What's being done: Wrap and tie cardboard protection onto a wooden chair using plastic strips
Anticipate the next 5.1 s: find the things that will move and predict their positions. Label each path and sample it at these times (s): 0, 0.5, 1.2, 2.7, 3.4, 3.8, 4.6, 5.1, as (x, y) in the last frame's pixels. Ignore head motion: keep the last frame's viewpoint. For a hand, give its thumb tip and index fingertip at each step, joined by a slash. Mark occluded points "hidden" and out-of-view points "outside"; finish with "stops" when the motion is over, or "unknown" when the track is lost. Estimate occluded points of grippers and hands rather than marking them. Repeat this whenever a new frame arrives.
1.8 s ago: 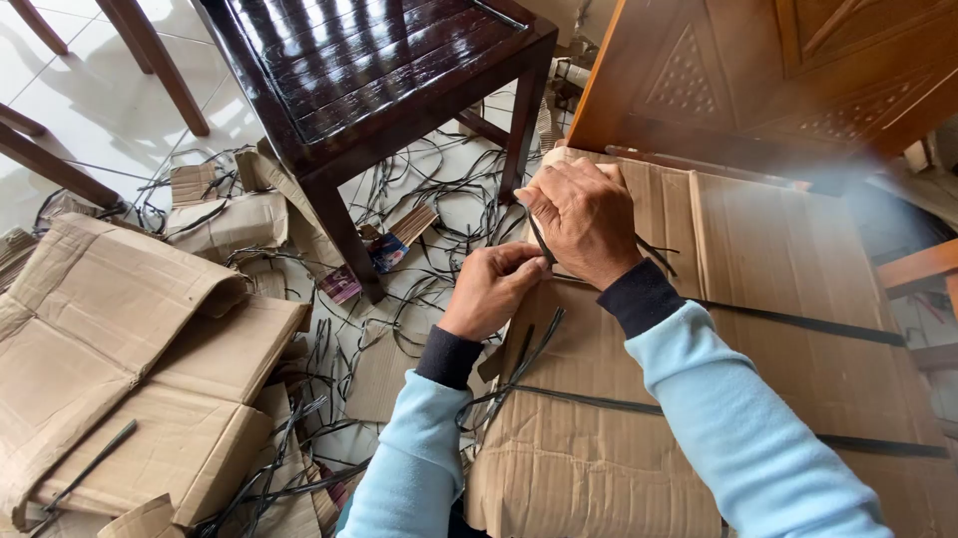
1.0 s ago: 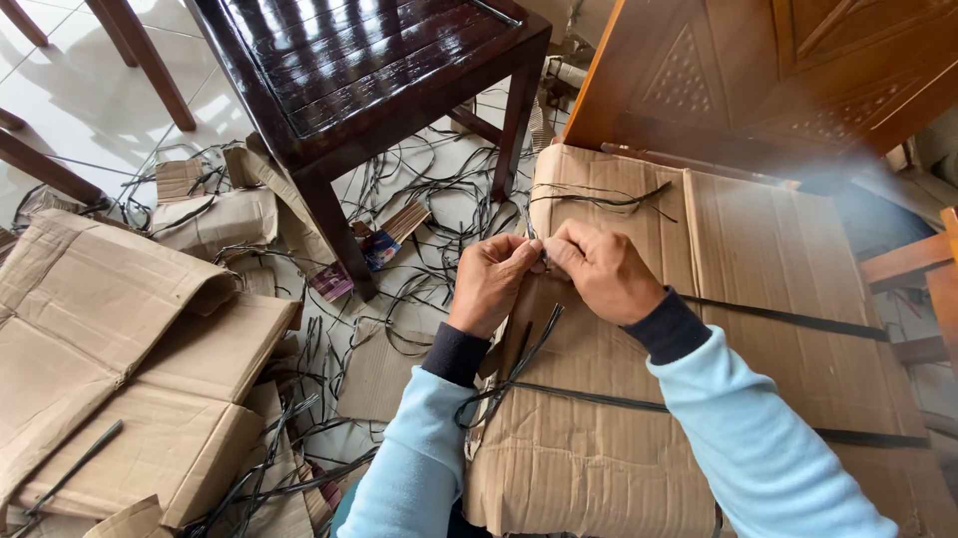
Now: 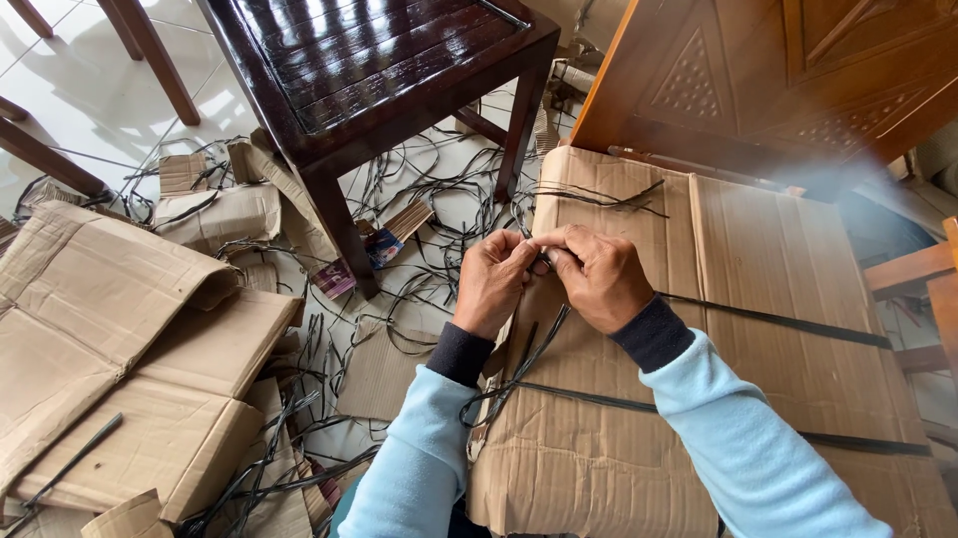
black plastic strip with frayed knot: (696, 302) (697, 305) (697, 304) (698, 306) (732, 310) (720, 308) (703, 306) (706, 304)
left hand: (538, 244)/(541, 252) (527, 248)/(519, 234) (530, 271)/(515, 227) (518, 278)/(514, 281) (519, 275)/(513, 278) (520, 275)/(514, 279) (508, 266)/(506, 267) (509, 261)/(507, 263)
right hand: (549, 251)/(537, 248) (544, 255)/(538, 253) (544, 260)/(546, 270) (556, 241)/(554, 247) (590, 244)/(571, 249) (565, 273)/(561, 251) (559, 243)/(566, 255) (570, 241)/(573, 254)

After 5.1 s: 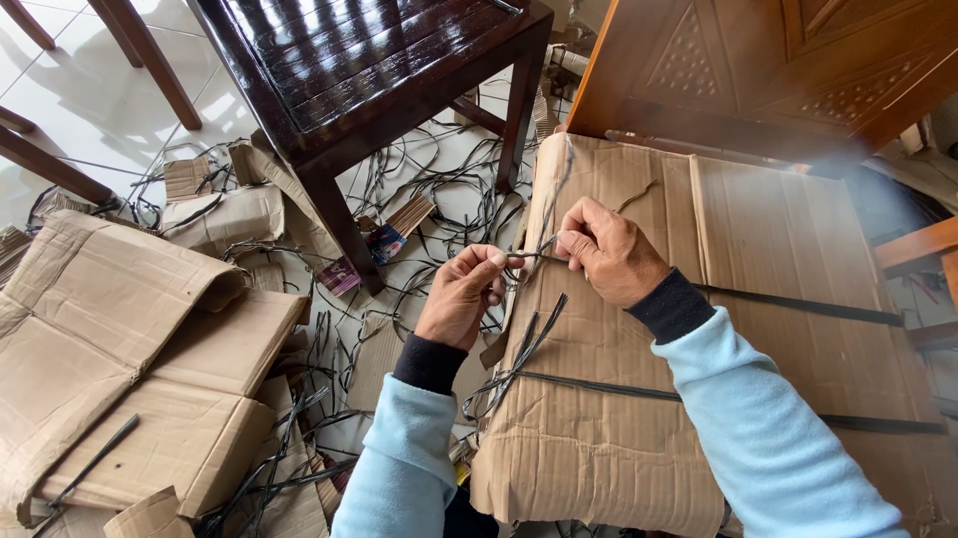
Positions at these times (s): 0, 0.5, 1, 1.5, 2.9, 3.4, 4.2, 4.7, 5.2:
black plastic strip with frayed knot: (707, 288) (703, 286) (705, 286) (706, 287) (703, 284) (696, 272) stops
left hand: (501, 253)/(499, 255) (517, 268)/(511, 254) (511, 277)/(507, 269) (487, 236)/(496, 252) (469, 237)/(479, 253) (498, 260)/(513, 266) (490, 417)/(478, 390) (525, 433)/(493, 391) (512, 386)/(477, 365)
right hand: (563, 230)/(566, 243) (568, 241)/(567, 239) (568, 226)/(566, 238) (567, 245)/(556, 242) (560, 222)/(560, 238) (854, 308)/(871, 287) (867, 318)/(869, 300) (935, 449)/(934, 432) (954, 480)/(951, 466)

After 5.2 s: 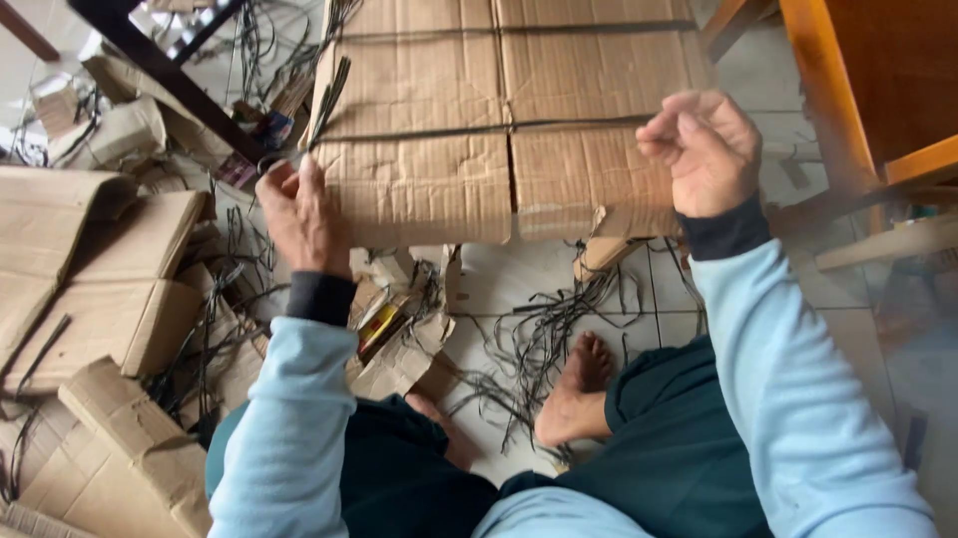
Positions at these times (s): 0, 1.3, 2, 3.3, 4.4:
long black plastic strip: hidden hidden (701, 251) (518, 206) (484, 196)
left hand: (306, 160)/(290, 162) (294, 132)/(291, 139) (285, 143)/(282, 155) (314, 208)/(320, 228) (457, 233)/(486, 258)
right hand: (682, 121)/(674, 107) (696, 228)/(699, 225) (718, 238)/(725, 236) (712, 211)/(693, 228) (549, 238)/(527, 242)

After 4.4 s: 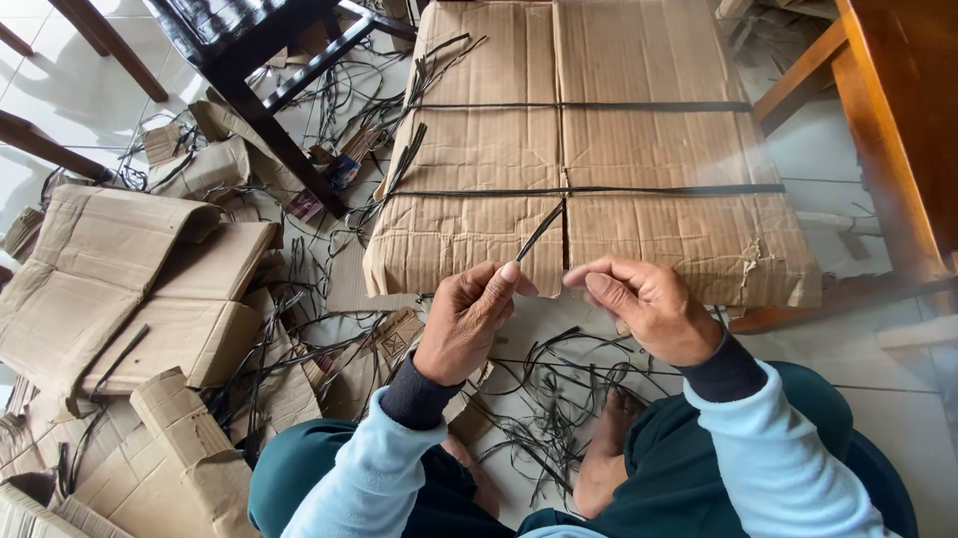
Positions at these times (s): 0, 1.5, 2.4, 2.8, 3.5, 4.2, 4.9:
long black plastic strip: (536, 239) (478, 308) (537, 265) (568, 253) (576, 130) (576, 41) outside
left hand: (512, 269)/(534, 293) (466, 303)/(465, 300) (398, 258)/(340, 245) (381, 240)/(377, 261) (381, 116)/(363, 99) (387, 17)/(370, 15) outside
right hand: (592, 280)/(570, 282) (482, 319)/(493, 337) (669, 250)/(681, 253) (771, 237)/(773, 248) (817, 105)/(819, 119) (826, 10)/(824, 27) outside

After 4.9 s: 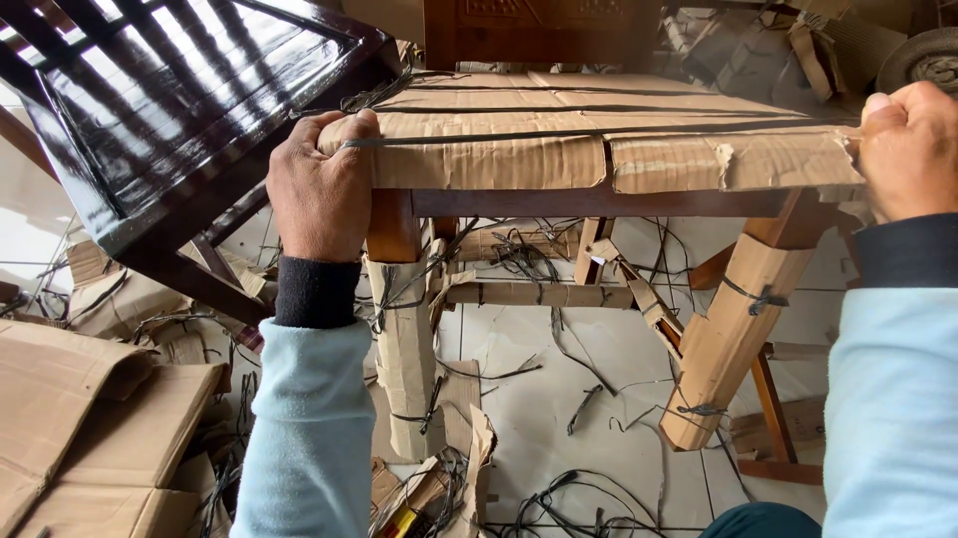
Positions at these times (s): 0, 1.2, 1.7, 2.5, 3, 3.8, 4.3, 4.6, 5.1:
long black plastic strip: (606, 131) (618, 194) (589, 119) (592, 121) (620, 122) (627, 158) (599, 186) (588, 186) (587, 189)
left hand: (363, 120)/(349, 120) (365, 301)/(367, 287) (256, 127)/(277, 158) (342, 233)/(358, 245) (411, 250)/(408, 233) (412, 243)/(405, 236) (405, 244)/(398, 237) (408, 232)/(393, 226) (409, 230)/(394, 226)
right hand: (890, 105)/(877, 122) (851, 139)/(852, 139) (906, 103)/(881, 118) (904, 109)/(880, 122) (932, 118)/(913, 126) (883, 264)/(909, 250) (726, 339)/(706, 338) (578, 283)/(562, 270) (687, 275)/(670, 271)

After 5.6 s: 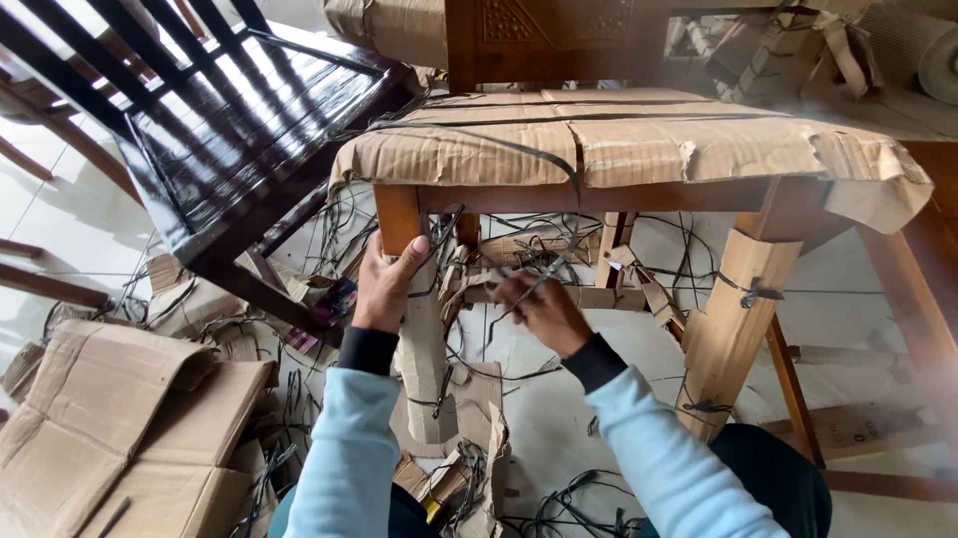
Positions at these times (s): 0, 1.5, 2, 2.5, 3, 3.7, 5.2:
long black plastic strip: (576, 202) (542, 243) (544, 249) (577, 269) (674, 322) (860, 189) (707, 207)
left hand: (428, 237)/(408, 233) (707, 276)/(709, 278) (778, 296)/(681, 277) (752, 329)/(702, 293) (743, 374)/(717, 331) (742, 391)/(705, 352) (761, 397)/(720, 371)
right hand: (500, 281)/(495, 294) (770, 295)/(761, 282) (745, 295)/(732, 302) (764, 290)/(750, 319) (874, 317)/(834, 264) (863, 216)/(822, 239) (796, 217)/(770, 198)

